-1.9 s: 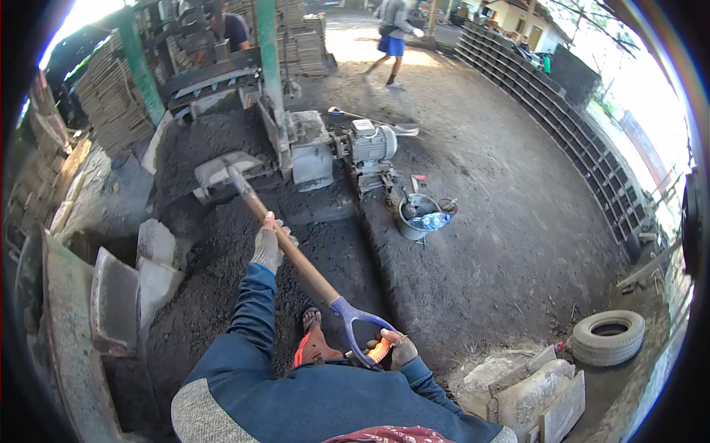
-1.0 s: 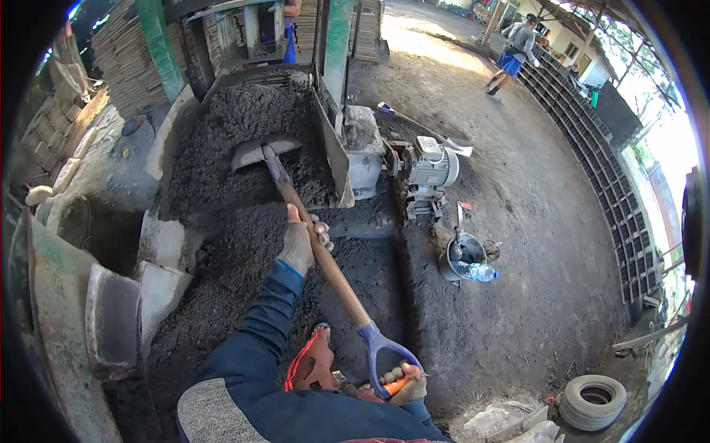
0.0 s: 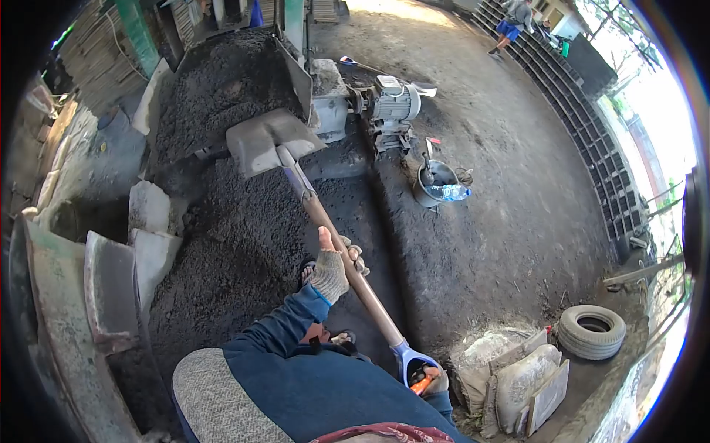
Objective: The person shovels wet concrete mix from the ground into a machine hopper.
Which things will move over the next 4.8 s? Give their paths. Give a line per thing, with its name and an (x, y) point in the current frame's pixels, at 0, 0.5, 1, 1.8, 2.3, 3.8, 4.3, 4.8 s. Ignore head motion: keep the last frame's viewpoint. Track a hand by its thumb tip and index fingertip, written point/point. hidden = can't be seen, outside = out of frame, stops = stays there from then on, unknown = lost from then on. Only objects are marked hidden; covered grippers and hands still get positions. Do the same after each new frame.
wooden-shafted shovel with blue D-handle: (333, 238) (286, 168) (312, 83) (258, 71) (295, 196) (323, 271) (295, 222) (363, 266)
left hand: (316, 227)/(345, 243) (260, 126)/(280, 141) (271, 68)/(292, 73) (226, 70)/(234, 73) (262, 176)/(270, 181) (312, 264)/(315, 268) (294, 199)/(295, 206) (372, 253)/(373, 256)
right hand: (426, 370)/(425, 369) (352, 276)/(350, 275) (543, 137)/(531, 145) (363, 55)/(368, 50) (423, 181)/(419, 174) (394, 247)/(395, 246) (388, 246)/(388, 246) (465, 269)/(466, 276)

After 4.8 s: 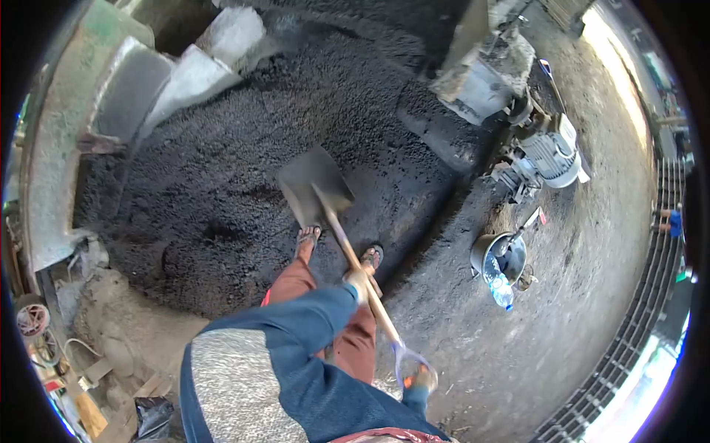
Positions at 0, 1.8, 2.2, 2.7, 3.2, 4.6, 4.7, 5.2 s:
wooden-shafted shovel with blue D-handle: (356, 266) (378, 307) (353, 252) (308, 270) (410, 148) (340, 293) (339, 299) (368, 257)
left hand: (373, 268)/(370, 271) (394, 311)/(393, 316) (358, 237)/(355, 240) (322, 257)/(318, 257) (468, 57)/(443, 77) (348, 282)/(345, 286) (348, 291)/(346, 297) (394, 251)/(384, 259)
right hand: (422, 365)/(416, 368) (429, 399)/(426, 400) (407, 312)/(408, 311) (370, 354)/(369, 356) (358, 378)/(366, 389) (395, 355)/(396, 354) (396, 367)/(397, 365) (422, 367)/(422, 366)

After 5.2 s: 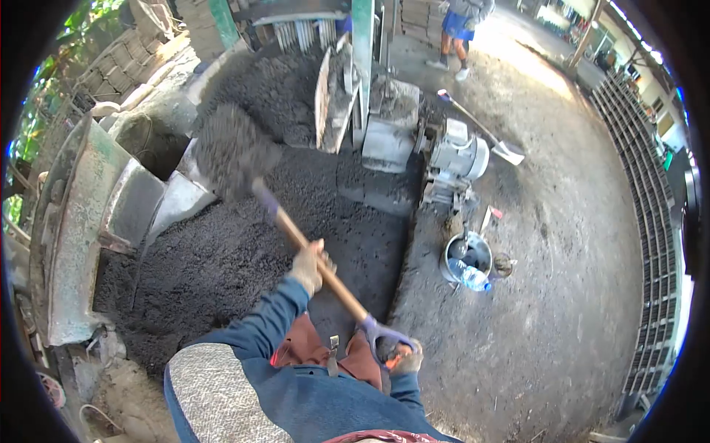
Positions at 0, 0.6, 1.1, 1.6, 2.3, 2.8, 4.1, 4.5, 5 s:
wooden-shafted shovel with blue D-handle: (307, 251) (255, 177) (254, 284) (335, 267) (373, 204) (363, 223) (278, 318) (280, 291) (223, 277)
left hand: (321, 242)/(318, 250) (261, 159)/(261, 170) (233, 257)/(235, 265) (335, 251)/(337, 261) (375, 205)/(371, 205) (365, 220)/(365, 226) (255, 293)/(260, 301) (279, 275)/(282, 282) (230, 271)/(230, 273)
right hand: (400, 342)/(401, 343) (306, 290)/(305, 289) (360, 332)/(359, 327) (399, 337)/(403, 335) (392, 232)/(395, 234) (411, 273)/(414, 273) (391, 347)/(394, 344) (379, 335)/(381, 332) (279, 281)/(283, 280)

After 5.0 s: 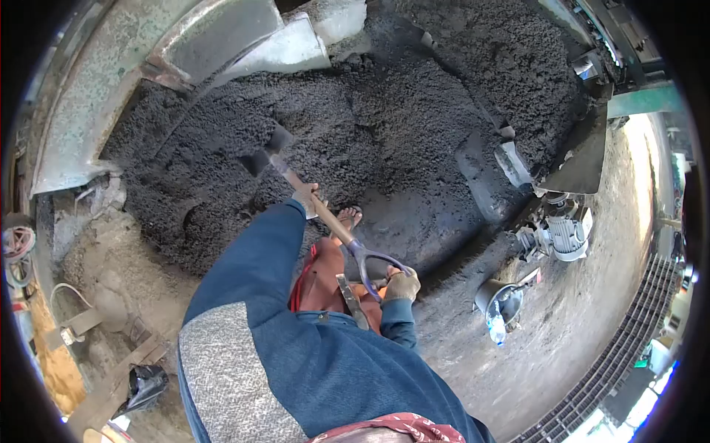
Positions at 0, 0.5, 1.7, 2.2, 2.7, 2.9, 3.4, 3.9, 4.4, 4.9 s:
wooden-shafted shovel with blue D-handle: (316, 205) (341, 247) (356, 285) (356, 295) (403, 305) (448, 292) (498, 191) (559, 139) (450, 277) (452, 280)
left hand: (321, 190)/(321, 194) (351, 234)/(354, 240) (347, 234)/(345, 256) (375, 281)/(367, 291) (426, 343)/(419, 341) (480, 325)/(471, 323) (532, 201)/(526, 194) (576, 104)/(569, 102) (473, 317)/(467, 313) (493, 265)/(481, 262)
right hand: (397, 272)/(400, 271) (417, 333)/(419, 332) (412, 365)/(410, 362) (356, 375)/(354, 377) (359, 384)/(358, 382) (371, 385)/(371, 382) (404, 380)/(397, 383) (505, 313)/(496, 299) (351, 397)/(348, 396) (354, 400)/(352, 396)

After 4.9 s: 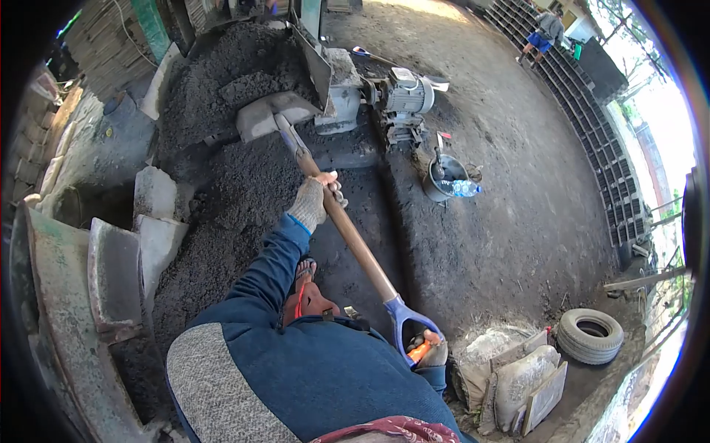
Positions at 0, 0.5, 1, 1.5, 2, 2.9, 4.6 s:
wooden-shafted shovel with blue D-handle: (333, 208) (331, 198) (317, 171) (286, 91) (372, 111) (285, 79) (266, 257)
left hand: (335, 173)/(328, 181) (333, 171)/(328, 181) (300, 147)/(324, 165) (268, 56)/(278, 67) (324, 87)/(368, 101) (249, 57)/(255, 62) (260, 248)/(265, 250)
right hand: (428, 333)/(424, 334) (427, 327)/(423, 325) (422, 320)/(418, 320) (366, 183)/(363, 180) (646, 175)/(643, 175) (407, 124)/(411, 121) (324, 198)/(324, 198)

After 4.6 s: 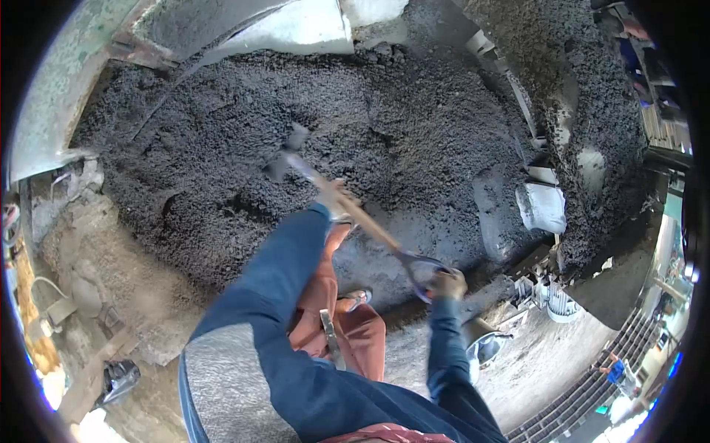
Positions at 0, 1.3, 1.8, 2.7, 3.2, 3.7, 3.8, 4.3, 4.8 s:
wooden-shafted shovel with blue D-handle: (349, 208) (395, 276) (373, 191) (425, 264) (398, 297) (435, 244) (418, 210) (355, 264) (424, 301)
left hand: (359, 187)/(359, 195) (419, 278)/(414, 285) (382, 182)/(379, 187) (466, 294)/(455, 295) (415, 281)/(411, 289) (445, 240)/(442, 247) (428, 198)/(425, 203) (361, 243)/(361, 249) (452, 318)/(443, 318)
right hand: (450, 280)/(449, 277) (416, 380)/(414, 376) (449, 281)/(450, 279) (412, 357)/(410, 355) (417, 382)/(415, 381) (458, 351)/(460, 350) (452, 310)/(453, 309) (394, 355)/(393, 358) (399, 401)/(393, 399)

